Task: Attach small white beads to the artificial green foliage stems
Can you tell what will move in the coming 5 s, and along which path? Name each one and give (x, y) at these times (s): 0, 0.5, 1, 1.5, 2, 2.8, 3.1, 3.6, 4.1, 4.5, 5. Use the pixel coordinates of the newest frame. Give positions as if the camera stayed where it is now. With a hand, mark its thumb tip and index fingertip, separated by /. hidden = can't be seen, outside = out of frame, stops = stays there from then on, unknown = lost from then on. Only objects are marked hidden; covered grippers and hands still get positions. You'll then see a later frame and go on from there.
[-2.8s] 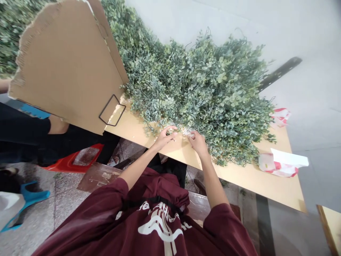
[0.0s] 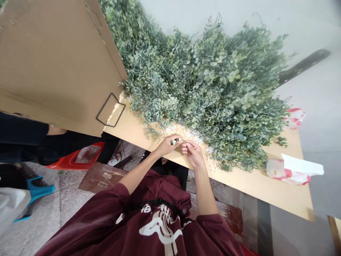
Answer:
small green foliage sprig: (175, 142) (177, 142) (176, 141) (176, 142) (177, 142) (176, 143) (186, 153) hidden hidden hidden hidden
small green foliage sprig: hidden hidden hidden hidden hidden hidden hidden hidden hidden (172, 103) (190, 139)
left hand: (183, 142)/(183, 142) (184, 142)/(184, 143) (183, 141)/(183, 142) (183, 142)/(183, 142) (183, 142)/(183, 142) (182, 142)/(182, 142) (192, 156)/(194, 150) (188, 130)/(194, 125) (177, 109)/(181, 110) (183, 105)/(182, 94) (187, 136)/(187, 133)
right hand: (187, 144)/(186, 142) (187, 142)/(185, 142) (186, 142)/(184, 142) (186, 142)/(184, 142) (185, 142)/(184, 142) (184, 142)/(183, 143) (198, 143)/(195, 144) (198, 144)/(195, 140) (190, 141)/(190, 139) (191, 138)/(189, 140) (188, 139)/(187, 134)

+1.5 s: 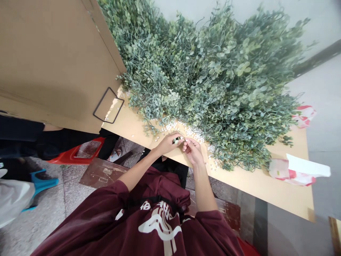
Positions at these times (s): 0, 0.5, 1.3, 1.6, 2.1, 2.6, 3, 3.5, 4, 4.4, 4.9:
small green foliage sprig: (177, 140) (177, 141) (176, 141) (187, 152) hidden hidden hidden hidden hidden hidden hidden
small green foliage sprig: hidden hidden hidden hidden hidden hidden (173, 100) (191, 138) (186, 137) (183, 139) (172, 129)
left hand: (183, 140)/(184, 140) (184, 141)/(184, 141) (182, 141)/(183, 141) (193, 156)/(195, 150) (189, 129)/(196, 123) (178, 106)/(183, 107) (184, 103)/(184, 89) (188, 134)/(188, 131) (183, 137)/(180, 135) (184, 145)/(185, 145) (176, 134)/(176, 126)
right hand: (187, 140)/(185, 140) (186, 140)/(185, 141) (185, 141)/(184, 141) (199, 142)/(197, 144) (199, 143)/(197, 138) (192, 139)/(192, 137) (192, 137)/(190, 138) (189, 138)/(188, 132) (188, 140)/(190, 132) (186, 143)/(189, 131) (177, 145)/(177, 139)

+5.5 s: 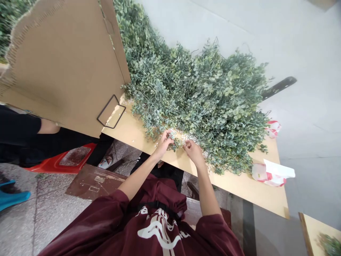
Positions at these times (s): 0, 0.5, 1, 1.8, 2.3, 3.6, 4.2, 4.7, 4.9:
small green foliage sprig: (170, 136) (173, 139) (180, 148) (180, 149) (178, 149) (176, 147) stops
pale green leaf cluster: (175, 145) (175, 145) (187, 152) (185, 160) (183, 161) (179, 159) (179, 158) stops
left hand: (173, 140)/(172, 134) (176, 136)/(178, 140) (185, 147)/(184, 150) (187, 148)/(181, 153) (186, 148)/(181, 154) (183, 145)/(179, 152) stops
right hand: (185, 145)/(185, 143) (189, 144)/(190, 144) (193, 149)/(192, 146) (191, 149)/(189, 149) (189, 149)/(188, 150) (184, 144)/(185, 147) (185, 145)/(184, 144) stops

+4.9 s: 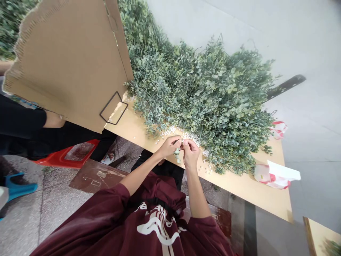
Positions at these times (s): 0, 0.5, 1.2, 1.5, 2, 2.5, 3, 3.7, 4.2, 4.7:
small green foliage sprig: (177, 143) (172, 139) (174, 142) (179, 144) (184, 144) stops
pale green leaf cluster: (177, 154) (180, 143) (181, 144) (185, 148) (169, 169) hidden hidden hidden hidden hidden
left hand: (183, 140)/(179, 147) (178, 139)/(176, 138) (179, 144)/(178, 141) (184, 145)/(187, 142) (190, 144)/(193, 144) (189, 143)/(190, 144) stops
right hand: (185, 142)/(182, 141) (188, 146)/(187, 144) (187, 143)/(186, 145) (193, 146)/(192, 144) (195, 145)/(193, 144) (194, 142)/(193, 143) (194, 142)/(193, 144) stops

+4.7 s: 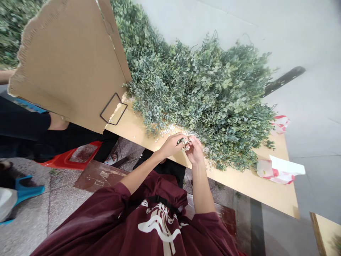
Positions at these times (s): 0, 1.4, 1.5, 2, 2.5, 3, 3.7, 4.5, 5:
small green foliage sprig: (181, 142) (175, 138) (173, 139) (169, 139) (171, 143) (176, 145) stops
left hand: (187, 141)/(189, 143) (178, 138)/(179, 140) (177, 138)/(178, 140) (175, 142)/(172, 132) (176, 144)/(177, 142) (175, 145)/(181, 143) stops
right hand: (190, 138)/(191, 143) (181, 138)/(180, 138) (180, 140)/(179, 138) (196, 145)/(195, 144) (190, 143)/(190, 142) (185, 142)/(184, 142) stops

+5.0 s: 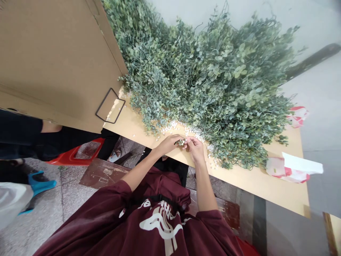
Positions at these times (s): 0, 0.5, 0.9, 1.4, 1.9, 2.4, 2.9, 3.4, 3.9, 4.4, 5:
small green foliage sprig: (181, 143) (181, 143) (180, 143) (180, 142) (187, 150) hidden hidden hidden hidden hidden hidden
small green foliage sprig: hidden hidden hidden hidden hidden hidden (169, 112) (174, 111) (147, 28) (132, 25) (122, 62)
tangled clump of green foliage: hidden hidden hidden hidden hidden hidden hidden (169, 106) (166, 84) (163, 72) (154, 74)
left hand: (179, 142)/(185, 142) (178, 142)/(185, 143) (176, 142)/(185, 142) (177, 142)/(185, 141) (188, 152)/(193, 150) (192, 154)/(199, 145) (171, 115)/(174, 114) (175, 112)/(179, 109) (151, 23)/(159, 19) (131, 19)/(145, 27) (107, 29)/(120, 31)
right hand: (187, 139)/(186, 141) (187, 139)/(185, 141) (185, 139)/(184, 140) (185, 140)/(183, 139) (197, 147)/(190, 145) (201, 144)/(198, 139) (193, 141)/(192, 142) (193, 143)/(193, 143) (154, 137)/(153, 138) (164, 78)/(164, 83) (180, 71)/(178, 74)

